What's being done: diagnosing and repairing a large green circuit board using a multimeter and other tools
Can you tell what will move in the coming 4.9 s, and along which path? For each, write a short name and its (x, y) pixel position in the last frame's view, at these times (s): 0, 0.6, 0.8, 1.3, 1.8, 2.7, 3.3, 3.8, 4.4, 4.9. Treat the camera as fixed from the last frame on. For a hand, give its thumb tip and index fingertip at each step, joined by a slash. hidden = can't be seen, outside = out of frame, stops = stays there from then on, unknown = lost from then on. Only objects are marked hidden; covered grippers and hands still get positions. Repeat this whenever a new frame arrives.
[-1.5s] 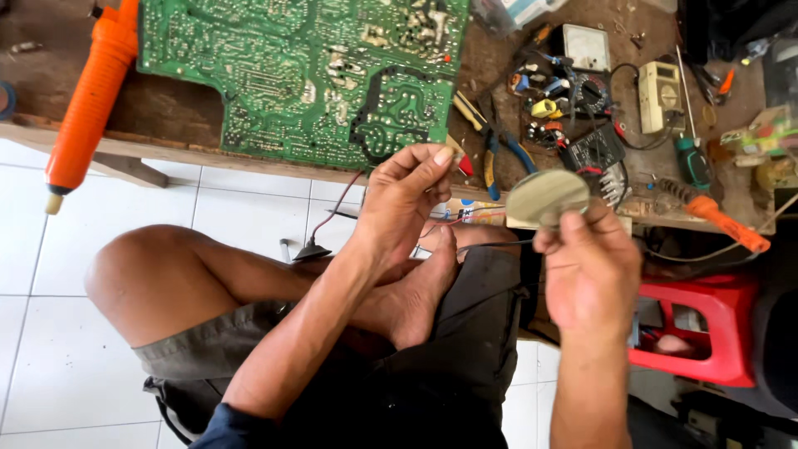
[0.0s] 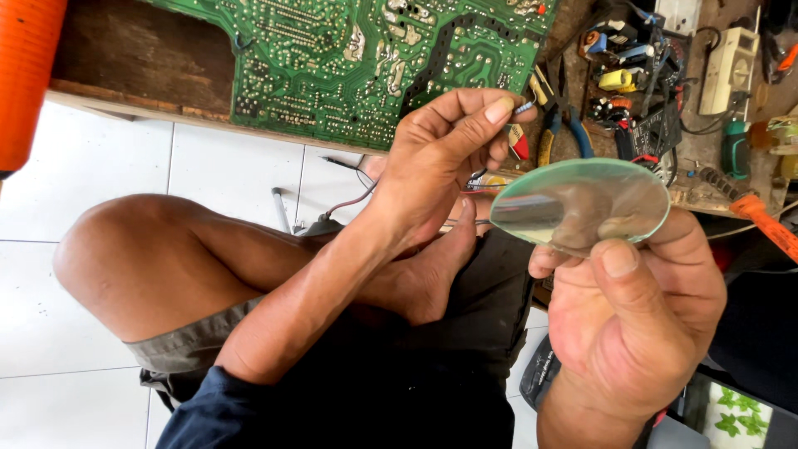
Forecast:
round magnifying lens: (580, 205) (577, 208) (575, 208) (576, 208) (575, 206) (571, 203) (573, 198) outside (706, 96) (721, 105)
small blue resistor: (524, 109) (526, 112) (527, 113) (528, 111) (529, 113) (525, 113) (525, 112) (538, 154) hidden hidden
left hand: (504, 110)/(515, 106) (503, 115)/(519, 107) (505, 116)/(518, 106) (506, 116)/(516, 103) (507, 118)/(518, 104) (502, 116)/(514, 108) (505, 115)/(513, 109) (529, 154)/(519, 154) (506, 263)/(504, 257) (436, 300)/(429, 303)
right hand: (611, 255)/(614, 211) (609, 256)/(612, 214) (606, 258)/(614, 218) (608, 260)/(611, 204) (605, 259)/(606, 211) (601, 255)/(605, 206) (604, 247)/(602, 204) outside (721, 117)/(736, 101) (647, 220)/(648, 221)

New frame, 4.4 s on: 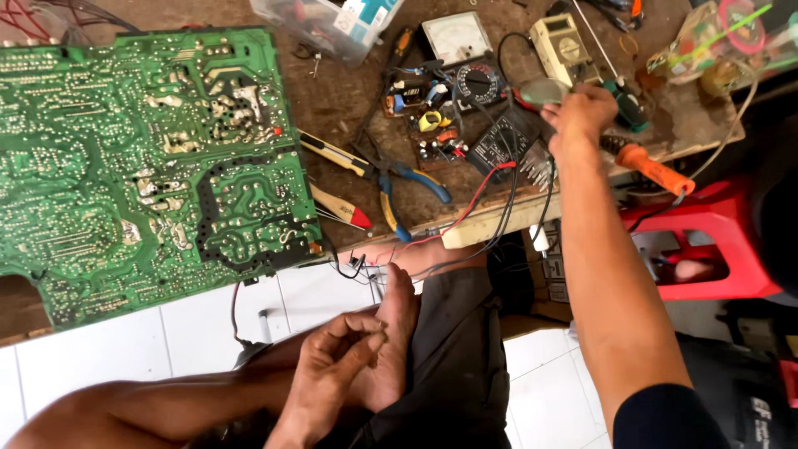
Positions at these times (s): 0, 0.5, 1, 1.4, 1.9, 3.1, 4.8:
black digital multimeter: (504, 143) (504, 143) (504, 143) (489, 180) (484, 180) (485, 180) hidden
left hand: (378, 341)/(379, 334) (362, 390)/(356, 396) (369, 400)/(366, 403) (360, 388)/(357, 394) (359, 384)/(355, 388) (357, 382)/(353, 389) (358, 436)/(356, 432)
right hand: (567, 103)/(571, 85) (516, 235)/(516, 236) (468, 188)/(502, 162) (503, 212)/(507, 185) (512, 202)/(508, 191) (523, 187)/(515, 185) unknown

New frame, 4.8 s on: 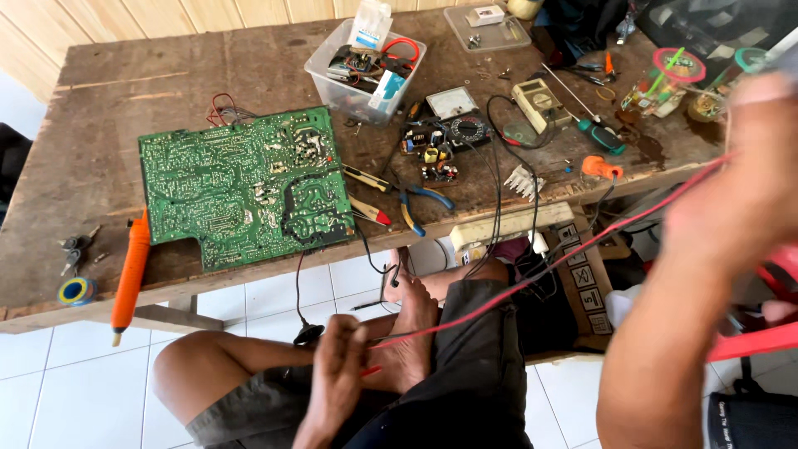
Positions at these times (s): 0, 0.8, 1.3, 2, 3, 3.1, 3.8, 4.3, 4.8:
red test probe: (369, 372) (376, 383) (372, 366) (406, 299) (384, 347) (402, 341) (406, 338) stops
black test probe: hidden hidden hidden (391, 306) (368, 335) (375, 335) (386, 350) (395, 350) (395, 351)
left hand: (364, 333)/(364, 335) (374, 365)/(369, 372) (362, 328)/(361, 335) (370, 361)/(371, 358) (395, 360)/(394, 359) (391, 361)/(392, 361) (384, 379)/(393, 380) (384, 381)/(400, 382) (391, 377)/(398, 381)

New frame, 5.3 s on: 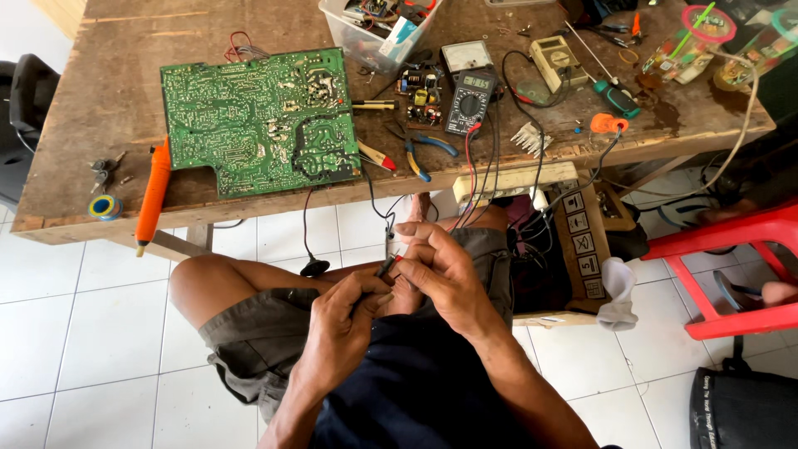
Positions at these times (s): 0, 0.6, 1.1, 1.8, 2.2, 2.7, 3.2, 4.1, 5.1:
red test probe: (399, 258) (432, 240) (455, 228) (424, 194) (410, 187) (401, 169) (393, 181) (392, 182) (393, 170)
black test probe: (384, 267) (384, 263) (412, 247) (411, 191) (399, 184) (392, 168) (384, 179) (378, 179) (373, 184)
left hand: (381, 291)/(384, 297) (384, 286)/(389, 286) (387, 258)/(385, 258) (380, 188)/(377, 178) (374, 186)/(375, 166) (379, 185)/(381, 183) (368, 171)/(371, 174) (372, 175)/(377, 173) (367, 170)/(369, 173)
right hand: (402, 263)/(398, 232) (399, 257)/(396, 242) (438, 223)/(433, 230) (398, 188)/(402, 184) (387, 182)/(393, 191) (383, 170)/(383, 163) (377, 181)/(377, 175) (377, 181)/(376, 182) (386, 167)/(383, 152)

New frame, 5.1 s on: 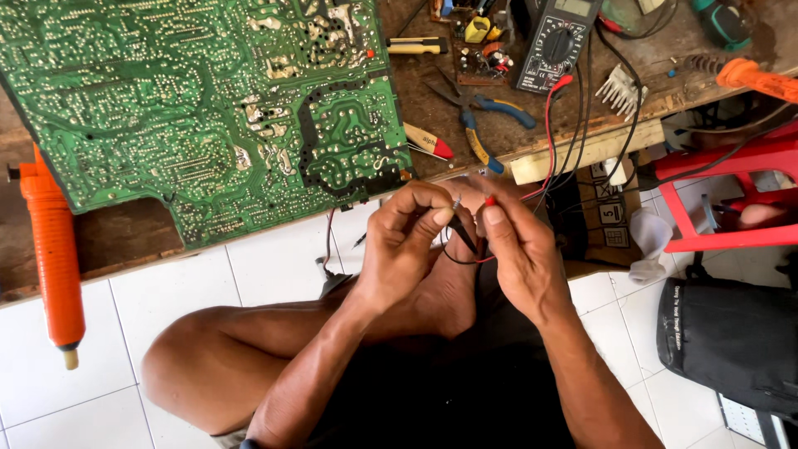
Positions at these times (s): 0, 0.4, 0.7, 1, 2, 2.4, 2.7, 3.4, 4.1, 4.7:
small blue resistor: (455, 205) (449, 200) (449, 203) (451, 203) (455, 206) (469, 212) (480, 215) (479, 219) (472, 225) (465, 229)
red test probe: (490, 203) (471, 207) (467, 208) (467, 208) (469, 208) (490, 202) (484, 222) (486, 219) hidden hidden
black test probe: (461, 232) (463, 248) (463, 249) (463, 249) (465, 251) (442, 238) hidden hidden hidden hidden
left hand: (450, 207)/(453, 211) (446, 208)/(451, 212) (447, 209)/(450, 212) (453, 212)/(456, 214) (464, 216)/(466, 218) (453, 218)/(458, 223) (449, 224)/(471, 228) (445, 228)/(472, 231) (455, 225)/(467, 229) (448, 219)/(463, 230)
right hand: (481, 200)/(469, 165) (474, 211)/(461, 178) (473, 213)/(460, 181) (469, 216)/(461, 183) (466, 219)/(459, 186) (490, 204)/(474, 183) (488, 225)/(469, 200) (487, 223)/(466, 205) (492, 226)/(473, 211) (486, 234)/(468, 218)

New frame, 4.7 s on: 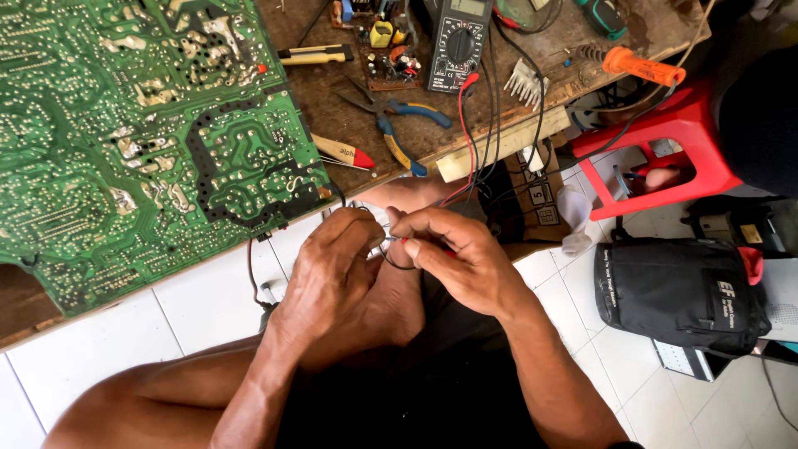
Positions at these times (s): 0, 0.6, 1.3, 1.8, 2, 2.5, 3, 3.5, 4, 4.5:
small blue resistor: (387, 242) (394, 233) (361, 209) (392, 228) (396, 230) (392, 228) (390, 226) (372, 210) stops
red test probe: hidden (415, 227) (395, 268) (441, 235) (448, 238) (445, 242) (445, 239) (422, 237) (406, 259) (400, 260)
black test probe: hidden (392, 221) (377, 256) (448, 214) (455, 221) (450, 229) (450, 226) (428, 216) (383, 238) (383, 247)
left hand: (368, 234)/(385, 243) (382, 235)/(387, 244) (361, 222)/(368, 226) (392, 243)/(391, 240) (390, 239)/(395, 241) (388, 231)/(397, 236) (384, 230)/(387, 235) (358, 215)/(365, 223) (359, 217)/(367, 222) (368, 224)/(370, 231)
right hand: (408, 244)/(388, 230) (403, 240)/(396, 211) (374, 277)/(373, 270) (397, 232)/(392, 228) (398, 227)/(394, 223) (390, 234)/(388, 224) (393, 227)/(393, 219) (390, 238)/(383, 215) (378, 262)/(378, 268) (372, 263)/(380, 266)

